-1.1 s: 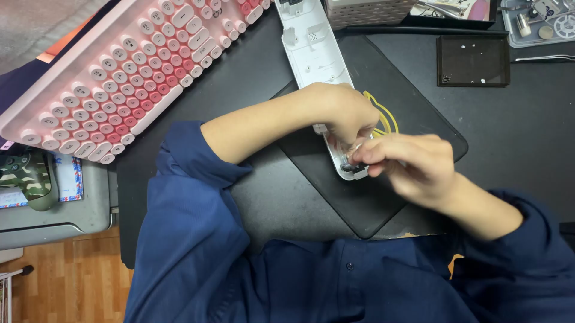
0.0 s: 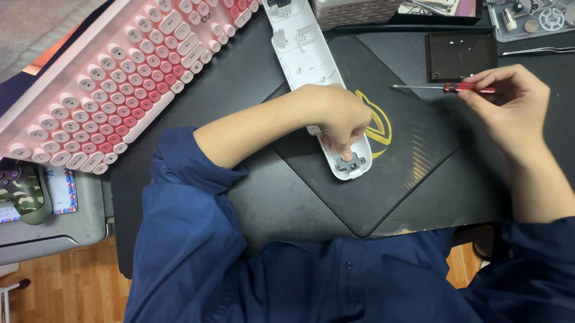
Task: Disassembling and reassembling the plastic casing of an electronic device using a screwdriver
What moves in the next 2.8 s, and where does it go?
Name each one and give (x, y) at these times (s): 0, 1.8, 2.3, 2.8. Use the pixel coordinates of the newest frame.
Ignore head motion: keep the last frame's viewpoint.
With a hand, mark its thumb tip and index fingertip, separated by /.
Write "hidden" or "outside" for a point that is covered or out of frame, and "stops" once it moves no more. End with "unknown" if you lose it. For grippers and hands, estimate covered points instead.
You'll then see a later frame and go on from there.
red-handled screwdriver: (447, 87) (497, 83) stops
white plastic back cover: (318, 79) (316, 79) (316, 78) (324, 112)
left hand: (344, 161)/(337, 146) (353, 155)/(351, 141) (357, 105)/(363, 102) (338, 108)/(347, 123)

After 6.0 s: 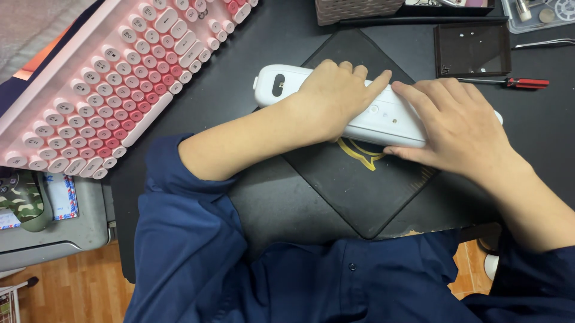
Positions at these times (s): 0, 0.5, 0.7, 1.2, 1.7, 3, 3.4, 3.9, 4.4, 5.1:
white plastic back cover: (376, 107) (374, 106) (378, 107) (378, 108) (380, 107) (377, 112) (375, 112) (379, 114) (423, 132) (423, 131)
white device body with circuit board: (375, 124) (373, 123) (376, 124) (377, 125) (379, 124) (376, 127) (374, 127) (378, 128) (421, 145) (421, 147)
left hand: (336, 126)/(389, 72) (333, 143)/(389, 71) (336, 144)/(395, 71) (336, 145)/(394, 73) (336, 147)/(399, 74) (332, 141)/(382, 87) (321, 141)/(381, 75) (288, 130)/(310, 80) (348, 167)/(346, 103) (396, 99)/(357, 80)
right hand: (386, 150)/(401, 86) (388, 153)/(401, 84) (391, 153)/(403, 84) (391, 157)/(402, 84) (415, 154)/(422, 88) (400, 149)/(414, 90) (464, 81)/(462, 53) (447, 72)/(445, 61) (446, 71)/(445, 67) (447, 71)/(445, 67)

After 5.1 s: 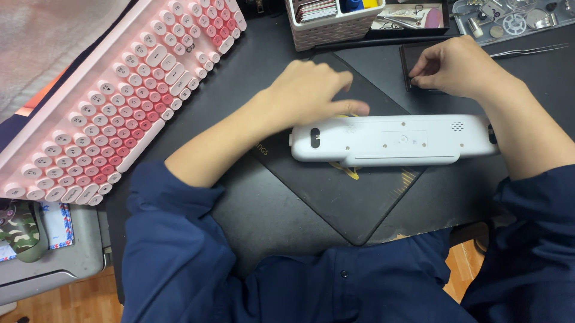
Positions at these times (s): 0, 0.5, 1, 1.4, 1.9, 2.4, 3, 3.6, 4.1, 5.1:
red-handled screwdriver: (455, 90) (455, 90) (455, 90) (455, 90) (455, 90) (455, 90) (455, 90) (455, 90) (455, 90) (461, 42)
left hand: (369, 110)/(334, 96) (356, 73)/(349, 95) (355, 71)/(349, 91) (355, 69)/(349, 90) (353, 63)/(350, 91) (352, 62)/(349, 92) (351, 61)/(349, 91) (357, 82)/(359, 90) (360, 86)/(361, 90) (362, 101)/(361, 100)
right hand: (416, 84)/(414, 80) (423, 80)/(415, 77) (417, 66)/(420, 62) (328, 122)/(322, 124) (324, 130)/(318, 131) (324, 125)/(316, 132) (335, 131)/(320, 136) (360, 81)/(359, 85) (382, 79)/(382, 73) (481, 43)/(483, 46)

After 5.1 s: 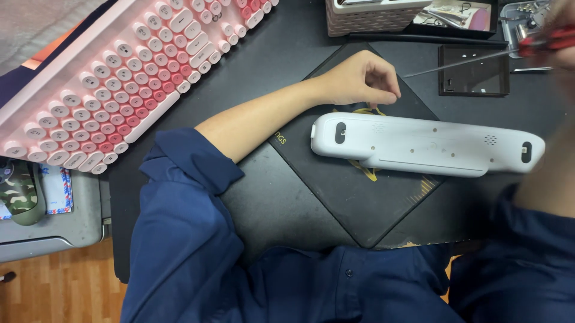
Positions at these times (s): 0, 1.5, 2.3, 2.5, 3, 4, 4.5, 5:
red-handled screwdriver: (512, 51) (379, 111) (383, 111) (381, 114) (378, 106) (391, 115) (391, 108) (388, 116)
left hand: (397, 101)/(396, 101) (387, 100)/(373, 99) (393, 109)/(374, 105) (391, 107)/(390, 112) (380, 102)/(371, 98) (397, 107)/(382, 106) (390, 100)/(383, 105) (393, 106)/(381, 104)
right hand: (532, 55)/(534, 58) (394, 114)/(377, 86) (379, 113)/(400, 79) (370, 125)/(408, 90) (370, 108)/(402, 68) (367, 117)/(405, 84) (374, 109)/(401, 65) (360, 121)/(405, 75)

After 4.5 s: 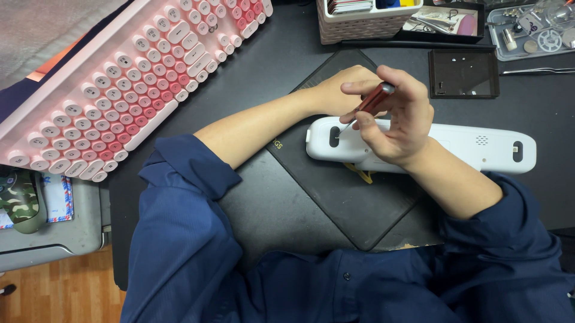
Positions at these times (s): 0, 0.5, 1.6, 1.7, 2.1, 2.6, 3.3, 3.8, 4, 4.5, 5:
left hand: (379, 104)/(373, 110) (382, 110)/(371, 109) (387, 111)/(383, 108) (388, 107)/(384, 106) (377, 104)/(367, 106) (385, 113)/(373, 109) (386, 108)/(380, 103) (382, 105)/(374, 107) (380, 105)/(368, 104) (395, 115)/(382, 106) (384, 104)/(382, 100)
right hand: (360, 113)/(383, 70) (348, 124)/(388, 80) (354, 121)/(386, 91) (356, 123)/(383, 95) (356, 116)/(380, 74) (352, 124)/(383, 93) (355, 116)/(387, 83) (360, 120)/(381, 88) (356, 116)/(379, 78) (353, 116)/(388, 86) (355, 116)/(382, 81)

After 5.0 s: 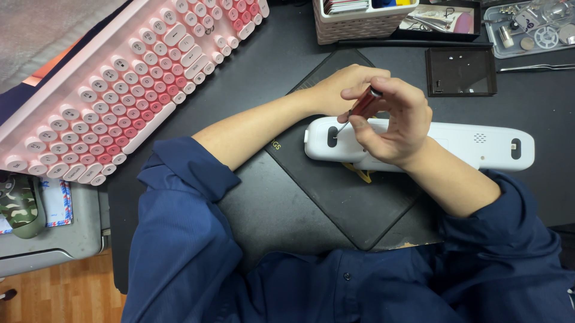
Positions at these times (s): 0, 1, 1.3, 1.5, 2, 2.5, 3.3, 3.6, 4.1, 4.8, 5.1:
red-handled screwdriver: (357, 110) (355, 112) (359, 115) (358, 116) (355, 112) (356, 114) (401, 69) (420, 56) (415, 72) (418, 89) (404, 133)
left hand: (382, 103)/(379, 99) (381, 104)/(379, 98) (388, 106)/(381, 100) (385, 106)/(378, 104) (377, 101)/(371, 111) (386, 105)/(370, 110) (393, 94)/(386, 100) (391, 89)/(394, 91) (386, 77)/(391, 61) (387, 72)/(393, 68) (387, 74)/(393, 73)
right hand: (352, 116)/(379, 81) (349, 115)/(376, 78) (350, 116)/(383, 85) (349, 120)/(385, 88) (348, 117)/(376, 83) (355, 119)/(386, 96) (411, 65)/(402, 60) (407, 51)/(400, 38) (397, 72)/(395, 67) (402, 93)/(400, 94) (390, 150)/(384, 153)

